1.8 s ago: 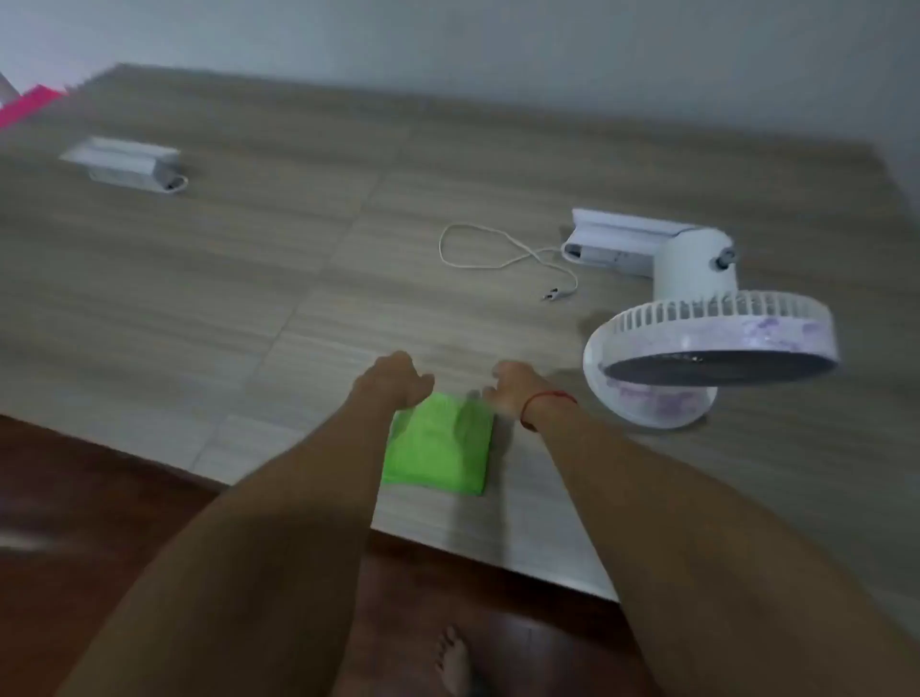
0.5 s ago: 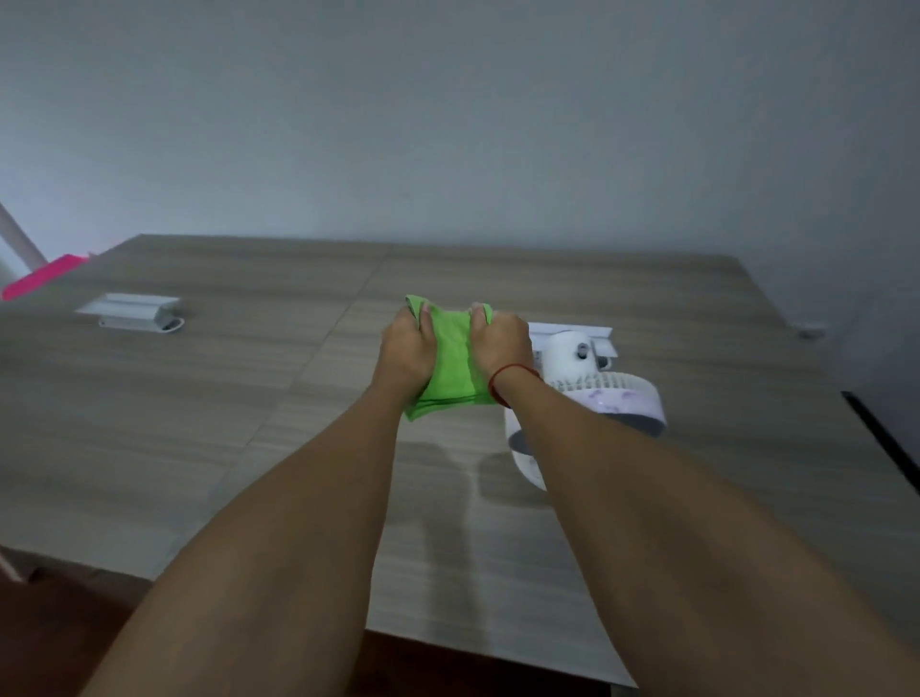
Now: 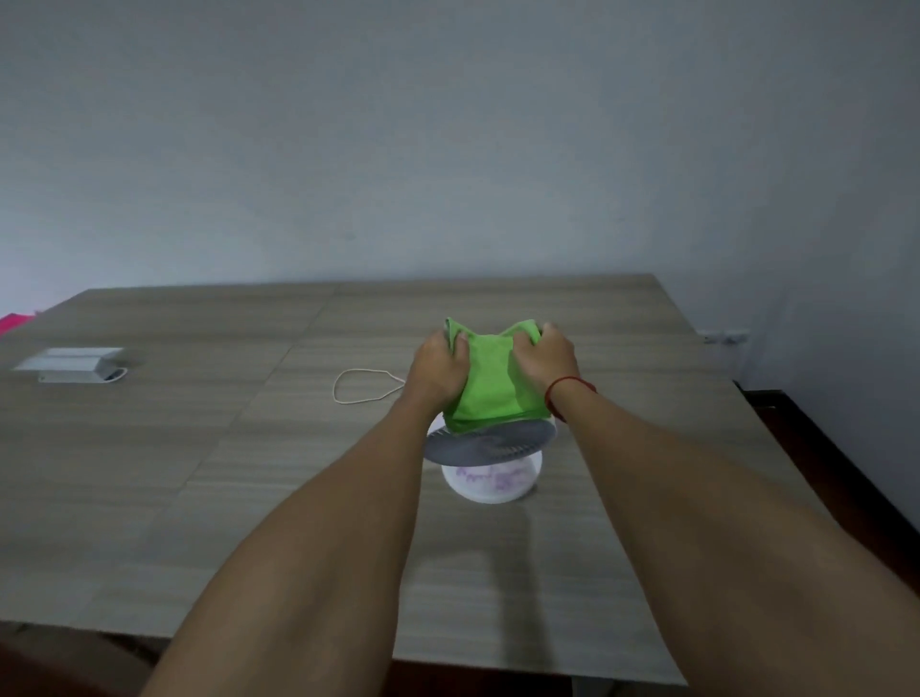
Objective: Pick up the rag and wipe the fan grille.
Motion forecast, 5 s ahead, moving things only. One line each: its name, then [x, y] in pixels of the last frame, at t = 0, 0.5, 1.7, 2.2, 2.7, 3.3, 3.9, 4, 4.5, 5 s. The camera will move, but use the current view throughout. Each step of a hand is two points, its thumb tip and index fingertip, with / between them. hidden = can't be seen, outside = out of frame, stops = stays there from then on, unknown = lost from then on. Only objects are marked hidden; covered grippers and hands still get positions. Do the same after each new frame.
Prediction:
green rag: [494, 379] [536, 403] [497, 387] [509, 417] [501, 389] [523, 422] [500, 377] [502, 380] [518, 419] [473, 379]
white desk fan: [490, 435] [490, 431] [474, 415] [481, 410] [479, 408] [482, 405] [472, 405] stops
left hand: [460, 333]/[457, 350] [506, 357]/[504, 374] [464, 369]/[442, 384] [463, 371]/[437, 360] [464, 366]/[433, 358] [465, 365]/[440, 366] [460, 364]/[438, 365] [460, 364]/[438, 370] [457, 362]/[439, 373] [444, 342]/[445, 358]
right hand: [520, 332]/[531, 333] [574, 386]/[577, 371] [495, 382]/[516, 369] [537, 389]/[531, 393] [520, 365]/[511, 366] [534, 384]/[518, 399] [486, 354]/[494, 346] [506, 353]/[502, 359] [538, 388]/[520, 397] [502, 349]/[492, 348]

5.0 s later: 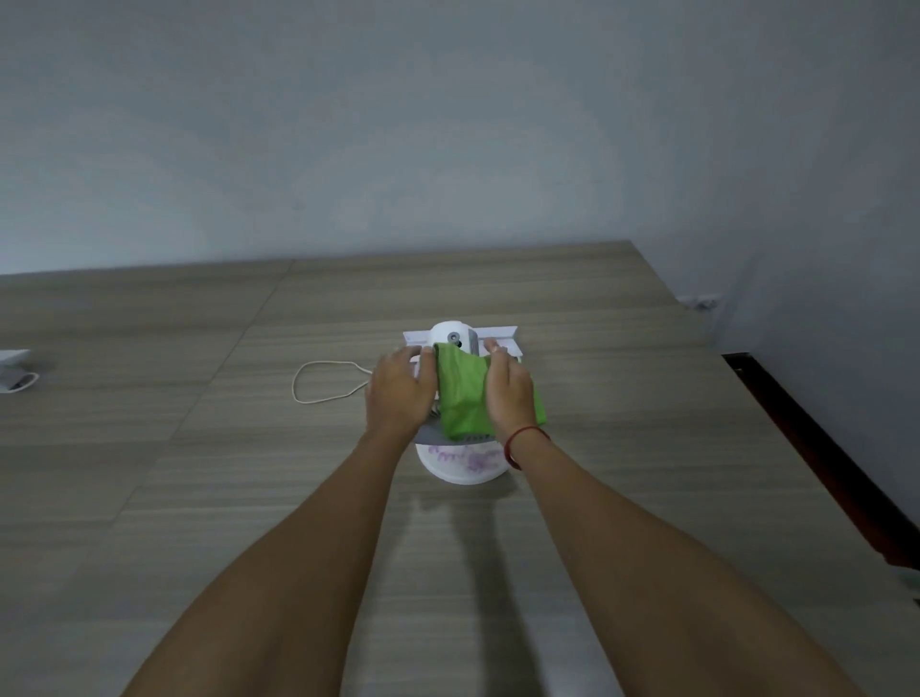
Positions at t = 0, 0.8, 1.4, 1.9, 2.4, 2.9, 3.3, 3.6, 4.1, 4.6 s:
green rag: [466, 389] [456, 394] [433, 383] [418, 387] [421, 369] [451, 374] [410, 363] stops
left hand: [427, 345]/[427, 359] [396, 368]/[369, 345] [442, 373]/[429, 360] [454, 375]/[437, 357] [427, 367]/[412, 352] [489, 388]/[479, 364] [410, 368]/[410, 362] [402, 366]/[406, 361] [409, 368]/[418, 358] [416, 367]/[419, 363]
right hand: [497, 349]/[483, 345] [503, 371]/[496, 369] [487, 373]/[484, 385] [501, 368]/[493, 385] [497, 359]/[493, 367] [494, 373]/[485, 376] [502, 358]/[499, 369] [510, 355]/[506, 364] [456, 343]/[466, 354] [461, 339]/[469, 358]

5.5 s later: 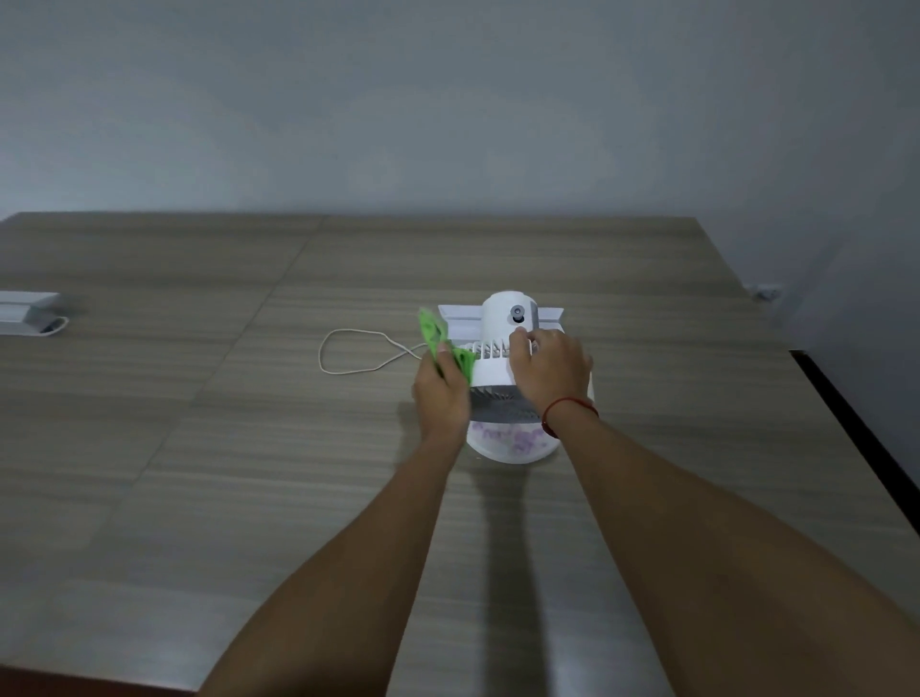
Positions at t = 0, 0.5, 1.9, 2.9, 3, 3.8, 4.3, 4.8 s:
green rag: [443, 349] [446, 433] [521, 368] [556, 354] [560, 364] [587, 382] [578, 364] [516, 365]
left hand: [437, 347]/[454, 368] [441, 388]/[459, 395] [466, 349]/[454, 321] [458, 348]/[465, 346] [455, 352]/[462, 347] [457, 354]/[464, 356] [465, 351]/[465, 347] [475, 339]/[476, 370]
right hand: [527, 330]/[525, 354] [532, 333]/[529, 359] [573, 332]/[582, 324] [527, 349]/[559, 330] [535, 348]/[550, 331] [607, 361]/[586, 369] [557, 327]/[556, 317] [558, 339]/[571, 322]

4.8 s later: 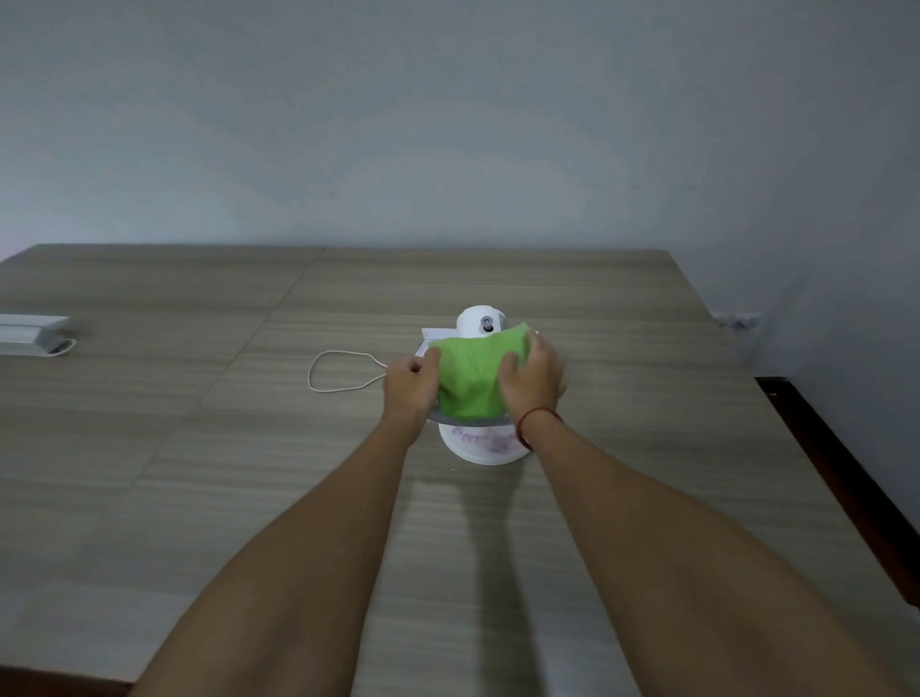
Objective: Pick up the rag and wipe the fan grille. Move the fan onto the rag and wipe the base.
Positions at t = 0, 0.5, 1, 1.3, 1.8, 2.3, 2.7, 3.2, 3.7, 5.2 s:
green rag: [474, 374] [483, 381] [474, 428] [472, 489] [466, 564] [467, 574] stops
white desk fan: [480, 385] [480, 385] [480, 385] [480, 385] [480, 385] [480, 385] [480, 385] [488, 372] [485, 376] [475, 497]
left hand: [438, 350]/[439, 378] [458, 365]/[457, 383] [448, 408]/[448, 416] [436, 447]/[442, 463] [433, 525]/[429, 536] [434, 532]/[407, 538] [450, 462]/[440, 461] [448, 429]/[441, 419] [442, 439]/[441, 439] [428, 576]/[419, 569]
right hand: [512, 350]/[527, 337] [510, 359]/[526, 374] [498, 407]/[493, 415] [497, 440]/[493, 457] [501, 535]/[496, 521] [502, 534]/[524, 526] [516, 462]/[521, 461] [537, 433]/[543, 423] [529, 452]/[537, 441] [536, 575]/[547, 572]

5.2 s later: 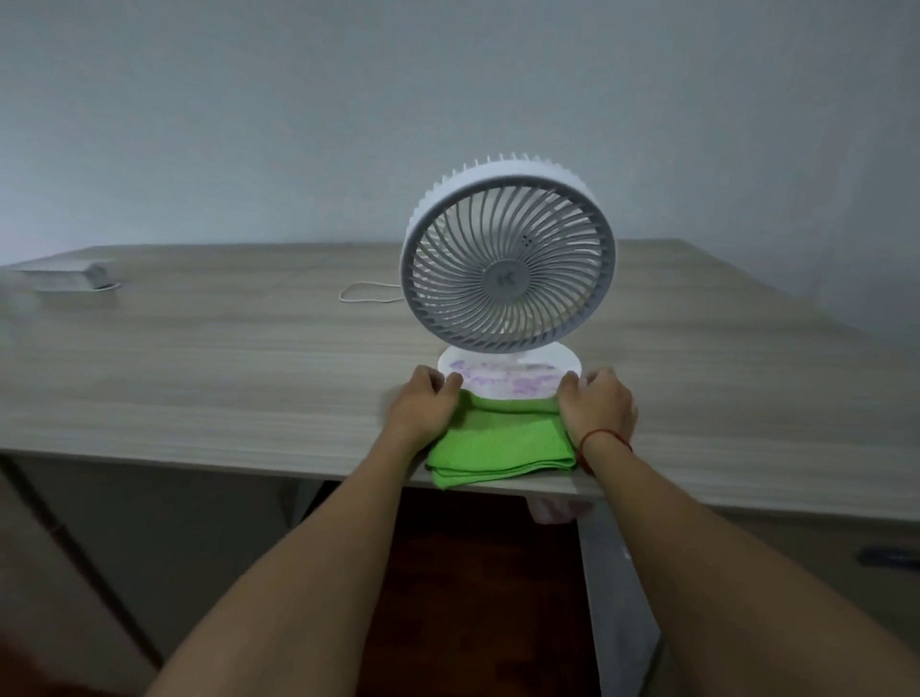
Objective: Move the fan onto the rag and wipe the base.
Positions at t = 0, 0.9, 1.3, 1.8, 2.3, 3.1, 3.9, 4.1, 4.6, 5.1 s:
green rag: [502, 437] [513, 421] [515, 419] [561, 380] [562, 387] [541, 388] [545, 386] [543, 392] [535, 384] [567, 384]
left hand: [456, 375]/[444, 387] [437, 362]/[431, 374] [456, 376]/[438, 375] [451, 375]/[440, 379] [452, 376]/[438, 367] [452, 379]/[437, 369] [453, 378]/[437, 362] stops
right hand: [574, 369]/[585, 384] [561, 372]/[576, 367] [501, 409]/[498, 380] [602, 360]/[585, 351] [532, 372]/[533, 371] [508, 382]/[505, 377] [511, 378]/[508, 371] [529, 382]/[526, 372] [496, 377]/[494, 371] [529, 361]/[529, 364]

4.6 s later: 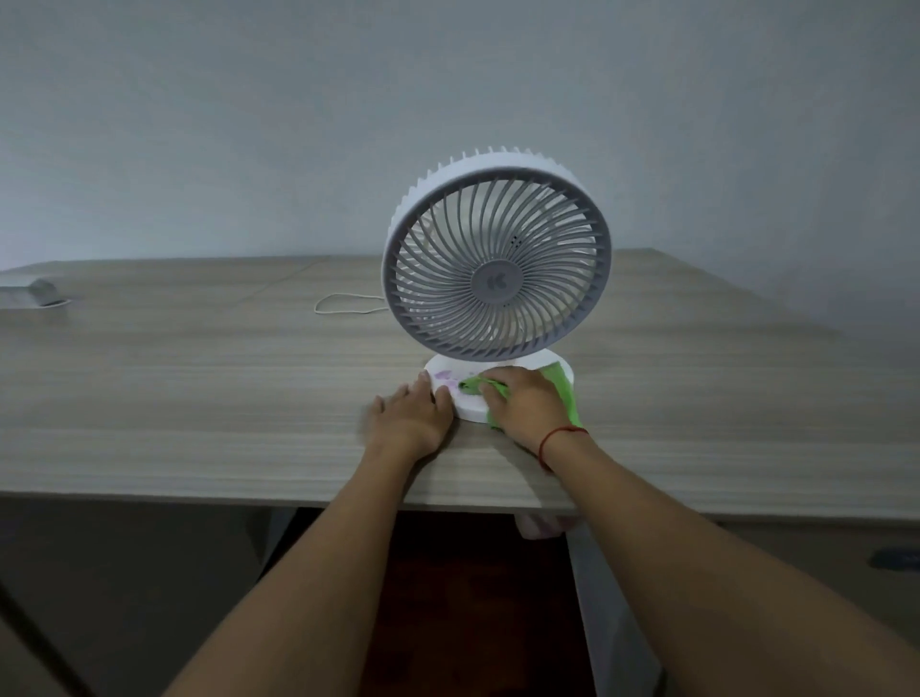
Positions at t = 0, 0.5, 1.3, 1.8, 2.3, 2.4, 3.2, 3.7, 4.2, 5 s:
green rag: [523, 392] [555, 391] [516, 413] [509, 414] [477, 414] [482, 415] [465, 416] [424, 404] [441, 407] [423, 382]
left hand: [441, 390]/[422, 371] [439, 386]/[422, 369] [500, 393]/[468, 419] [485, 404]/[457, 392] [455, 416]/[403, 375] [453, 408]/[411, 370] [519, 413]/[507, 377] [437, 372]/[421, 385] [491, 396]/[484, 375] [466, 367]/[455, 377]
right hand: [485, 385]/[482, 379] [518, 367]/[518, 371] [532, 387]/[552, 398] [539, 374]/[543, 367] [512, 372]/[517, 366] [533, 366]/[533, 359] [544, 383]/[532, 378] [543, 381]/[535, 378] [524, 382]/[529, 384] [526, 382]/[527, 380]

